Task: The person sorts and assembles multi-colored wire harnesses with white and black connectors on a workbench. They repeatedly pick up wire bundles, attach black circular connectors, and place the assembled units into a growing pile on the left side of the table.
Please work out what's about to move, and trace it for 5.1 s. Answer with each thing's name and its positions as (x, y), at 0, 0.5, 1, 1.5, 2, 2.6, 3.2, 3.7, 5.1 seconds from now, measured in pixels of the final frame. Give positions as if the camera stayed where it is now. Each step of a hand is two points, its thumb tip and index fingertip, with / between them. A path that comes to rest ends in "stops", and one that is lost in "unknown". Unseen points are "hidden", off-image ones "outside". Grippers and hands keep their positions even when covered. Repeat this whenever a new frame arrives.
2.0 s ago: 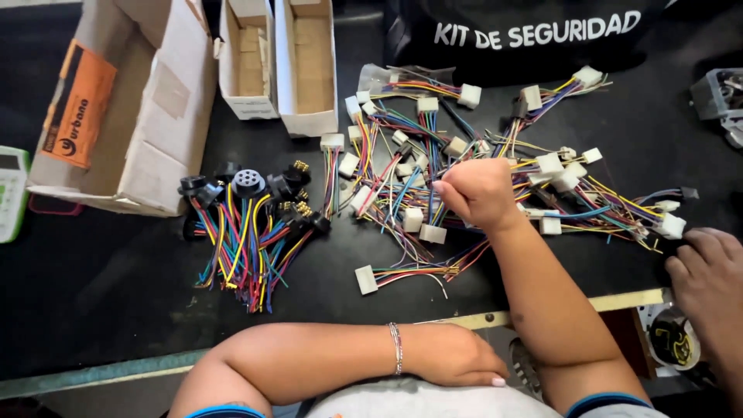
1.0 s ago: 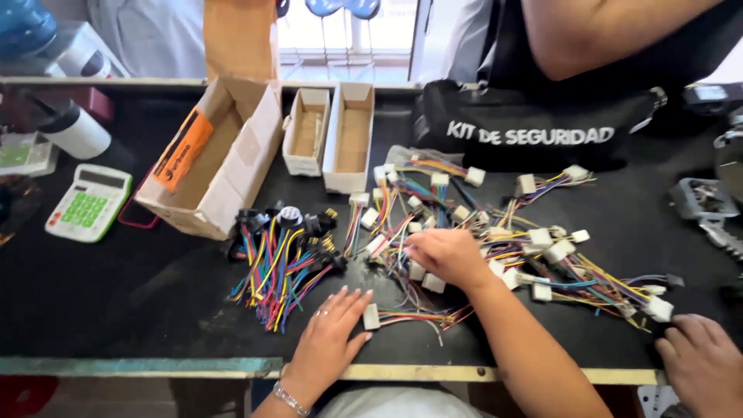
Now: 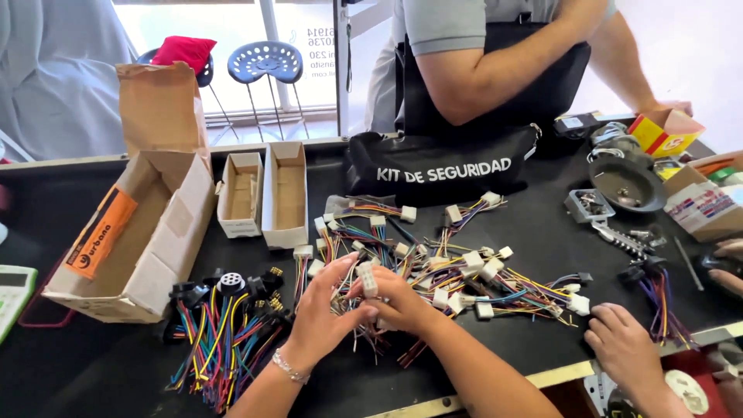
wire harness with white rectangular multi-pin connector: (368, 288) (407, 267) (387, 287) (383, 286) (372, 296) (366, 293) (361, 313) (355, 315) (362, 306)
left hand: (372, 309)/(351, 265) (386, 327)/(379, 293) (369, 303)/(361, 280) (366, 303)/(367, 299) (359, 301)/(363, 300) (373, 321)/(349, 271) (368, 322)/(354, 284) (360, 332)/(351, 286) (359, 324)/(350, 279)
right hand: (362, 298)/(353, 299) (392, 275)/(380, 270) (372, 292)/(363, 292) (372, 295)/(360, 298) (365, 297)/(357, 291) (358, 301)/(356, 297) (345, 316)/(352, 304) (347, 327)/(354, 307) (376, 337)/(364, 305)

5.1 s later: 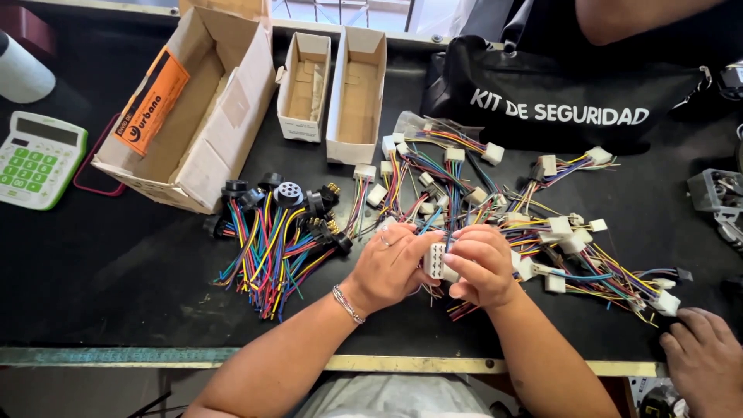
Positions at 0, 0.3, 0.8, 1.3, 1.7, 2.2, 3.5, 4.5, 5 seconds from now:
wire harness with white rectangular multi-pin connector: (438, 259) (438, 258) (436, 257) (437, 254) (438, 254) (439, 254) (444, 258) (489, 232) (481, 220)
left hand: (439, 284)/(437, 229) (438, 281)/(436, 230) (438, 281)/(436, 228) (440, 278)/(437, 228) (438, 278)/(436, 228) (439, 277)/(437, 229) (437, 273)/(440, 236) (438, 257)/(449, 240) (432, 251)/(438, 237)
right hand: (450, 298)/(441, 259) (452, 300)/(442, 260) (452, 304)/(442, 269) (442, 311)/(437, 276) (444, 308)/(437, 269) (446, 300)/(440, 259) (443, 286)/(444, 239) (537, 239)/(548, 212) (523, 222)/(531, 202)

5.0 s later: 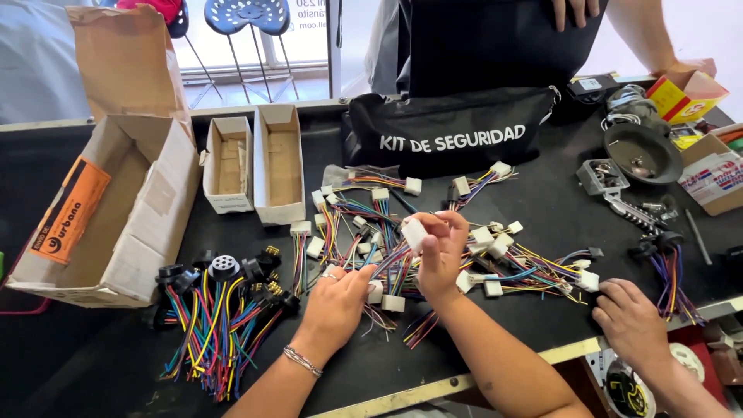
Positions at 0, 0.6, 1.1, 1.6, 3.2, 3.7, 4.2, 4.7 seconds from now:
wire harness with white rectangular multi-pin connector: (403, 246) (400, 239) (396, 242) (376, 245) (345, 273) (342, 279) stops
left hand: (371, 286)/(373, 271) (384, 296)/(377, 264) (385, 339)/(381, 293) outside outside outside (46, 387)/(37, 390) (74, 293)/(25, 291)
right hand: (432, 239)/(438, 220) (426, 217)/(430, 210) (403, 217)/(414, 205) (375, 246)/(398, 211) (359, 269)/(351, 248) (354, 273)/(345, 256) (353, 278)/(344, 255) (359, 280)/(350, 261)

